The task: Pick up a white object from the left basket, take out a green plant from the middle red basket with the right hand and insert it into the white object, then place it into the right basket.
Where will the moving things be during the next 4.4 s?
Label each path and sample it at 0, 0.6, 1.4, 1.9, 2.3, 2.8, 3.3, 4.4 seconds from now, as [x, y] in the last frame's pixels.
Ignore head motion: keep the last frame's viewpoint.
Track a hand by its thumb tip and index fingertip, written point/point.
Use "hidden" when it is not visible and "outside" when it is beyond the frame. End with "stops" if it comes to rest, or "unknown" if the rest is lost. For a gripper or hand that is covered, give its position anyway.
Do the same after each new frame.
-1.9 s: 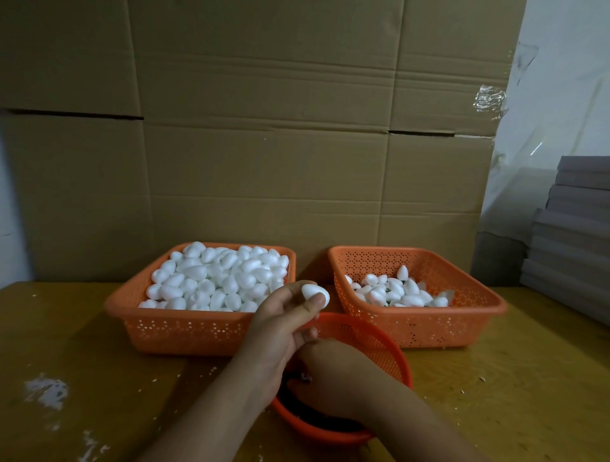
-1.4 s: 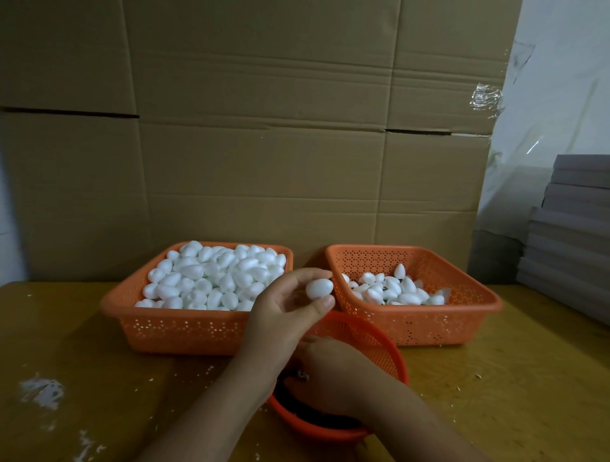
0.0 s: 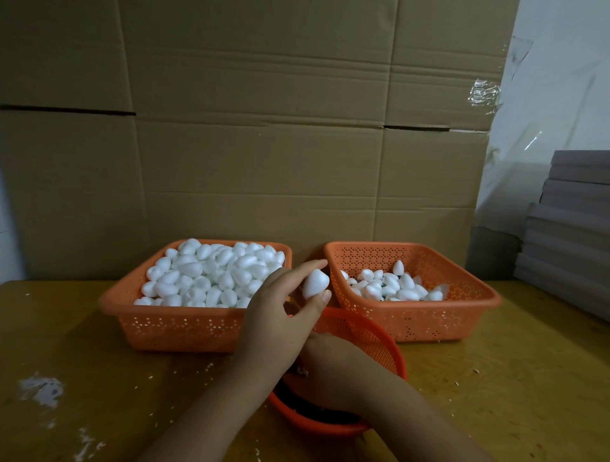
white foam egg-shaped bud: [315, 284] [315, 281] [309, 281] [314, 285] [316, 278] [295, 270] [299, 280] [300, 281]
left hand: [327, 291]/[330, 259] [310, 268]/[321, 287] [333, 289]/[307, 269] [318, 294]/[324, 271] [327, 261]/[328, 285] [296, 263]/[316, 281] [305, 285]/[310, 279] [301, 278]/[313, 279]
right hand: [282, 365]/[278, 347] [282, 368]/[280, 350] [284, 369]/[282, 349] [284, 368]/[281, 348] [283, 368]/[283, 349] [289, 363]/[288, 352] [295, 375]/[290, 373] [331, 266]/[322, 270]

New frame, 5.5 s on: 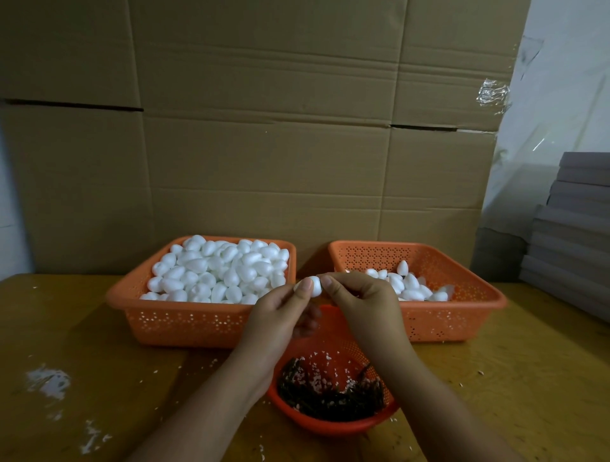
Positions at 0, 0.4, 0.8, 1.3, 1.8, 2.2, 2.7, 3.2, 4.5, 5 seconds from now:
left hand: [313, 279]/[326, 287] [310, 274]/[324, 284] [304, 272]/[320, 283] [319, 297]/[322, 277] [317, 286]/[320, 279] [325, 298]/[321, 274] [318, 285]/[323, 281] [326, 299]/[323, 275] [320, 293]/[325, 283] [319, 286]/[324, 276]
right hand: [323, 278]/[315, 275] [325, 278]/[314, 280] [329, 282]/[325, 286] [333, 275]/[334, 307] [331, 277]/[330, 295] [338, 271]/[337, 299] [332, 277]/[328, 289] [339, 270]/[337, 298] [331, 276]/[333, 292] [332, 269]/[327, 285]

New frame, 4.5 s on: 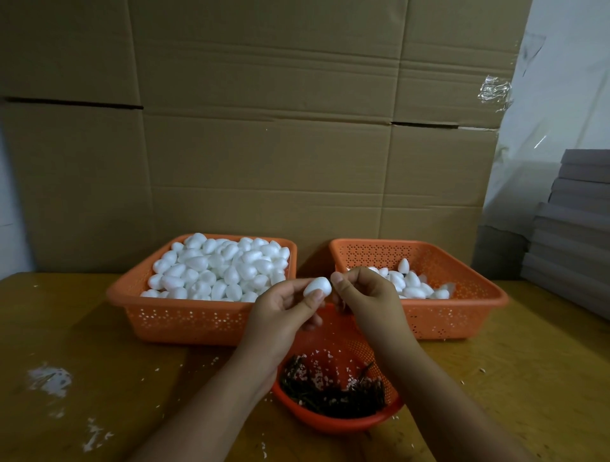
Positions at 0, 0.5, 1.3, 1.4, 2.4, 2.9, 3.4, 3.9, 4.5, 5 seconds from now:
white foam egg-shaped bud: [317, 288] [317, 280] [379, 257] [397, 257] hidden hidden hidden hidden hidden hidden
white foam egg-shaped bud: hidden hidden hidden hidden hidden hidden [251, 290] [324, 295] [313, 287] [310, 286]
small green plant stem: hidden hidden [392, 255] [408, 255] hidden hidden hidden hidden hidden hidden
round red mesh basket: [338, 368] [338, 368] [338, 368] [338, 368] [338, 368] [333, 371] [324, 380] stops
left hand: [321, 290]/[326, 280] [320, 284]/[326, 273] [294, 268]/[306, 267] [279, 265]/[289, 263] [264, 285]/[256, 295] [260, 286]/[257, 296] [261, 286]/[271, 284] [315, 283]/[330, 283] [306, 274]/[326, 275] [310, 261]/[314, 287]
right hand: [332, 273]/[334, 290] [334, 267]/[328, 282] [399, 251]/[390, 244] [417, 255]/[407, 242] [287, 381]/[279, 353] [278, 388]/[266, 366] [267, 402]/[253, 380] [269, 395]/[254, 362] [268, 387]/[258, 365] [269, 389]/[262, 372]

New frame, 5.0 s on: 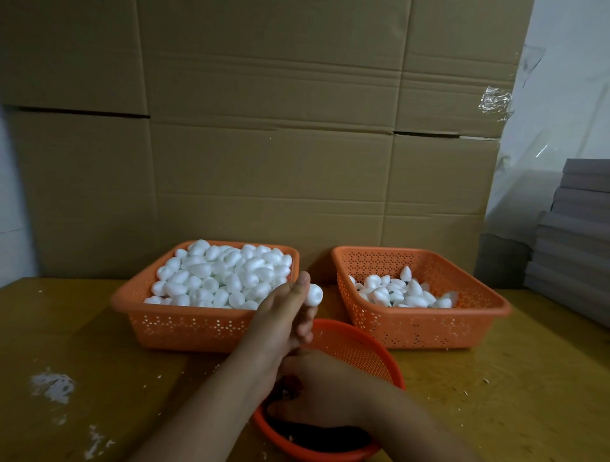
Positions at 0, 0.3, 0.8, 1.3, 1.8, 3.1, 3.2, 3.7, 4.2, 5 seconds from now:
white foam egg-shaped bud: [313, 294] [317, 291] [323, 296] [321, 294] [309, 296] [315, 286] [314, 290] [316, 294] [313, 289] [303, 272]
left hand: [313, 270]/[317, 295] [319, 288]/[320, 288] [332, 307]/[327, 288] [337, 293]/[329, 286] [302, 264]/[323, 316] [322, 296]/[325, 272] [320, 302]/[328, 277] [323, 290]/[334, 278] [317, 296]/[314, 280] [302, 269]/[308, 258]
right hand: [271, 398]/[264, 381] [271, 397]/[264, 379] [270, 395]/[259, 371] [269, 394]/[258, 369] [271, 397]/[263, 383] [270, 393]/[259, 372] [270, 394]/[259, 371] [272, 396]/[259, 373] [283, 388]/[282, 371] [298, 366]/[288, 364]

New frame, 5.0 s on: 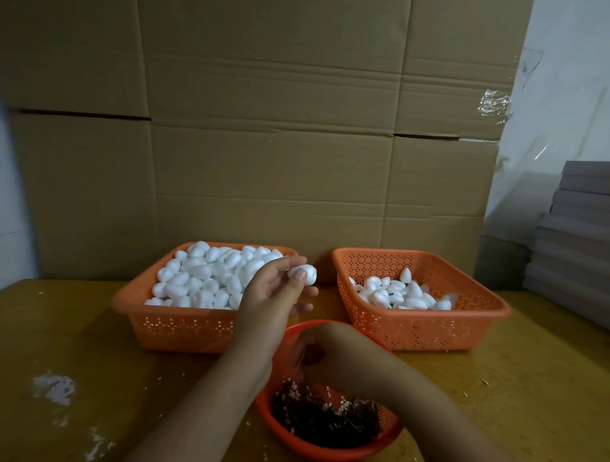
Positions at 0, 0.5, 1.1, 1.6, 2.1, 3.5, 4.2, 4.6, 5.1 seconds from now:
white foam egg-shaped bud: [303, 274] [301, 272] [303, 269] [314, 273] [321, 280] [325, 276] [324, 271] [326, 278] [322, 272]
small green plant stem: hidden hidden [334, 271] [332, 269] hidden hidden [341, 270] [326, 269] [307, 268]
left hand: [302, 271]/[308, 260] [297, 266]/[302, 257] [298, 263]/[308, 256] [308, 267]/[319, 263] [318, 265]/[325, 274] [332, 284]/[333, 264] [330, 280]/[323, 256] [335, 282]/[334, 268] [325, 278]/[319, 260]
right hand: [298, 368]/[288, 366] [314, 306]/[321, 301] [346, 258]/[340, 265] [346, 259]/[342, 264] [328, 268]/[325, 274] [344, 262]/[340, 292] [344, 270]/[338, 275] [345, 266]/[340, 278] [355, 261]/[339, 273]

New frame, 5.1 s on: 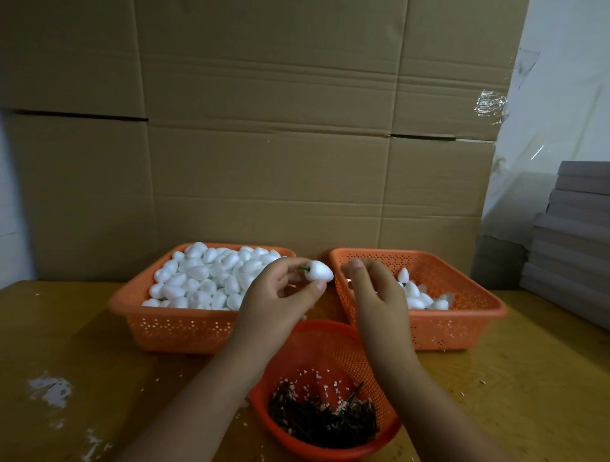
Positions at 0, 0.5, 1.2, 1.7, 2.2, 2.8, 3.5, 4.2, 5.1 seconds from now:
white foam egg-shaped bud: [319, 272] [318, 272] [307, 280] [304, 272] [306, 278] [307, 282] [318, 279] stops
small green plant stem: [304, 269] [301, 268] [315, 272] [325, 275] hidden hidden hidden hidden [323, 280]
left hand: [322, 279]/[316, 260] [319, 276]/[314, 259] [326, 285]/[321, 280] [321, 277]/[318, 269] [317, 284]/[321, 279] [320, 282]/[318, 293] [323, 293]/[321, 264] [311, 281]/[311, 265] [316, 276]/[325, 272]
right hand: [352, 261]/[336, 273] [356, 257]/[325, 272] [316, 274]/[298, 270] [342, 262]/[315, 278] [313, 279]/[299, 269] [321, 274]/[302, 273] [308, 284]/[318, 278] [324, 285]/[322, 265] [313, 288]/[323, 258]

